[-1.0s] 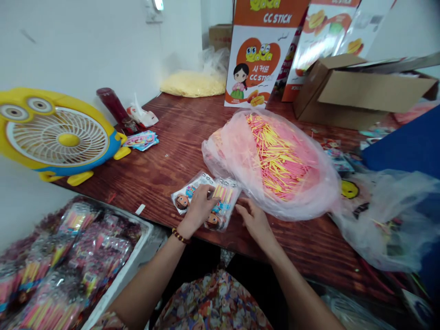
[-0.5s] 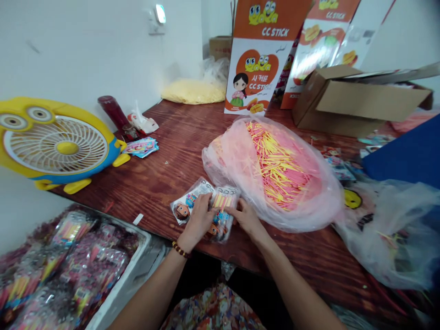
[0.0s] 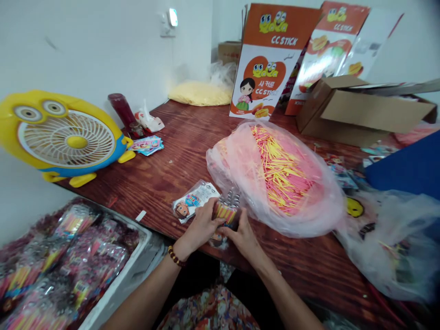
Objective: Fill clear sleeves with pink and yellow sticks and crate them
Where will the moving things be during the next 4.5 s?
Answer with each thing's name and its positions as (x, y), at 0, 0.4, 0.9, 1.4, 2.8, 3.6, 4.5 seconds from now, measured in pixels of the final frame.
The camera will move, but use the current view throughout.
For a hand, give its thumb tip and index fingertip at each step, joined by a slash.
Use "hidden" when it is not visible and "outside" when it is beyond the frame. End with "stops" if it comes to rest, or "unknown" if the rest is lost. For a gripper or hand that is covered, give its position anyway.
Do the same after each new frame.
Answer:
stack of filled stick sleeves: (225, 218) (228, 217) (231, 229) (235, 235) (164, 290) outside outside
left hand: (223, 218)/(221, 201) (228, 216)/(216, 194) (218, 215)/(221, 201) (218, 214)/(223, 201) (157, 267)/(173, 264) outside/(10, 326) outside
right hand: (222, 226)/(231, 212) (232, 226)/(233, 205) (235, 238)/(229, 213) (237, 242)/(231, 208) (193, 265)/(168, 270) (143, 265)/(129, 259) (165, 255)/(157, 259)

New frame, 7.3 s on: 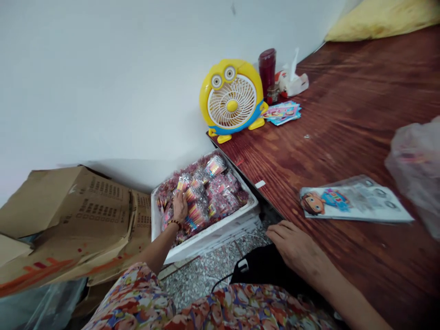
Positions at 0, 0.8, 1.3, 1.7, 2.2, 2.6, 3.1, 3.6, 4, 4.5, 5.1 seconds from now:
clear sleeve with cartoon girl print: hidden hidden (346, 198) (421, 243) outside outside outside outside outside outside outside
left hand: (185, 196)/(186, 190) (241, 190)/(240, 178) (359, 184)/(354, 182) outside outside outside outside outside outside outside unknown
right hand: (279, 236)/(268, 240) (285, 244)/(272, 236) (420, 317)/(388, 293) outside outside unknown

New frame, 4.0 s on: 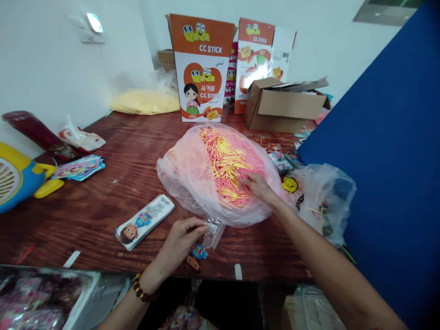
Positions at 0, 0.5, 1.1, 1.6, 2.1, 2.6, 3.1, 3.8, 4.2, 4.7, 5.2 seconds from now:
clear sleeve with cartoon girl print: (205, 243) (202, 235) (204, 229) (204, 228) (202, 222) (201, 214) (196, 217) (192, 222) (187, 227) (187, 229) (192, 235)
bunch of pink sticks: (245, 176) (248, 178) (236, 184) (215, 198) (203, 217) (201, 210) (196, 212) (192, 216) (188, 220) (188, 222) (193, 229)
left hand: (209, 228)/(208, 236) (205, 222)/(205, 227) (205, 216)/(206, 222) (204, 214)/(206, 217) (204, 206)/(207, 206) (197, 204)/(201, 202) (201, 218)/(200, 219) (198, 224)/(196, 220) (193, 229)/(192, 225) (191, 232)/(192, 228) (194, 237)/(196, 236)
right hand: (238, 179)/(245, 184) (241, 182)/(242, 183) (235, 180)/(232, 179) (211, 196)/(206, 197) (210, 206)/(203, 191) (212, 204)/(214, 207) (202, 207)/(208, 208) (198, 213)/(203, 216) (202, 205)/(200, 204) (197, 208)/(195, 213) (200, 216)/(197, 218)

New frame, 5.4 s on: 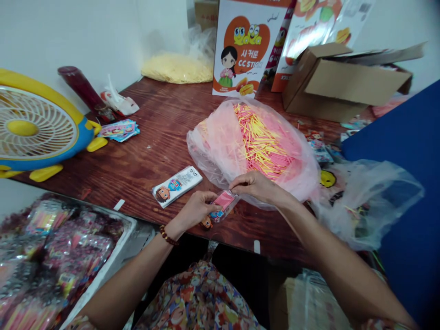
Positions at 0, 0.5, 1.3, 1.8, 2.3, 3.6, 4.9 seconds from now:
clear sleeve with cartoon girl print: (221, 207) (220, 200) (231, 183) stops
clear sleeve with cartoon girl print: hidden hidden (191, 178) (191, 178) (192, 178) (189, 181) (214, 209)
bunch of pink sticks: (224, 201) (221, 194) (218, 183) (218, 183) (218, 183) (218, 183) hidden
bunch of pink sticks: hidden hidden hidden hidden hidden (282, 160) (224, 181)
left hand: (223, 208)/(224, 208) (222, 202)/(219, 200) (203, 180)/(201, 171) (188, 177)/(181, 170) (186, 173)/(182, 170) (177, 165)/(176, 166) (220, 192)/(214, 199)
right hand: (233, 191)/(230, 193) (258, 163)/(259, 164) (281, 171)/(278, 173) (278, 174)/(276, 172) (277, 172)/(273, 172) (275, 158)/(277, 165) (226, 187)/(221, 189)

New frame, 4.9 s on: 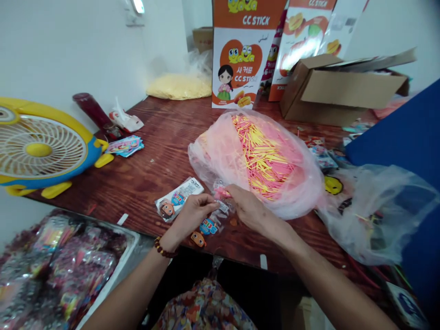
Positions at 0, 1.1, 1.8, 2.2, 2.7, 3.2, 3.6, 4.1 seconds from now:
clear sleeve with cartoon girl print: (209, 225) (208, 218) (215, 208) (220, 210) (237, 207) (248, 210) (252, 214) (230, 215)
bunch of pink sticks: (224, 192) (229, 192) (218, 202) (214, 204) (215, 202) (217, 200) (220, 201) (222, 201)
single thin stick: hidden hidden hidden hidden hidden (278, 174) (392, 212) hidden
left hand: (221, 204)/(215, 211) (220, 203)/(222, 209) (222, 205)/(222, 206) (218, 203)/(215, 205) (219, 203)/(218, 202) (224, 206)/(220, 202) (228, 207)/(225, 202) (229, 210)/(224, 205)
right hand: (226, 198)/(222, 200) (226, 193)/(224, 181) (231, 200)/(229, 204) (273, 176)/(269, 179) (271, 177)/(266, 179) (281, 177)/(277, 179) (392, 217)/(388, 218) (295, 195)/(289, 191)

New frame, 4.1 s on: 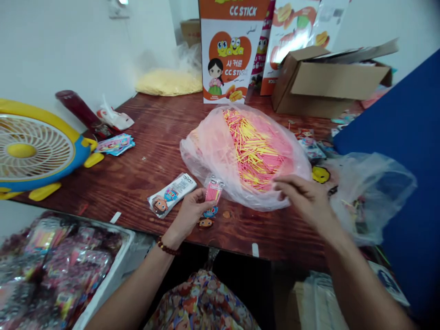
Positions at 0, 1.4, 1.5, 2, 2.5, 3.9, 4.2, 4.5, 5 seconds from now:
clear sleeve with cartoon girl print: (210, 202) (208, 207) (209, 207) (209, 210) (206, 211) (207, 209) (205, 209) (206, 195) (208, 200)
bunch of pink sticks: (212, 194) (209, 200) (210, 200) (211, 204) (209, 204) (210, 202) (208, 202) (209, 186) (211, 191)
single pink stick: hidden (251, 163) (250, 164) (224, 169) (215, 189) hidden hidden hidden hidden
left hand: (219, 202)/(215, 198) (214, 209)/(214, 204) (215, 209)/(215, 204) (215, 213)/(216, 209) (214, 211)/(212, 208) (211, 207)/(209, 209) (208, 206)/(207, 208) (205, 186)/(207, 185) (189, 181)/(187, 174)
right hand: (281, 184)/(276, 181) (250, 167)/(248, 161) (247, 164)/(248, 153) (224, 173)/(228, 160) (219, 188)/(218, 192) (213, 192)/(212, 195) (220, 185)/(221, 187) (259, 160)/(258, 161) (276, 158)/(273, 158)

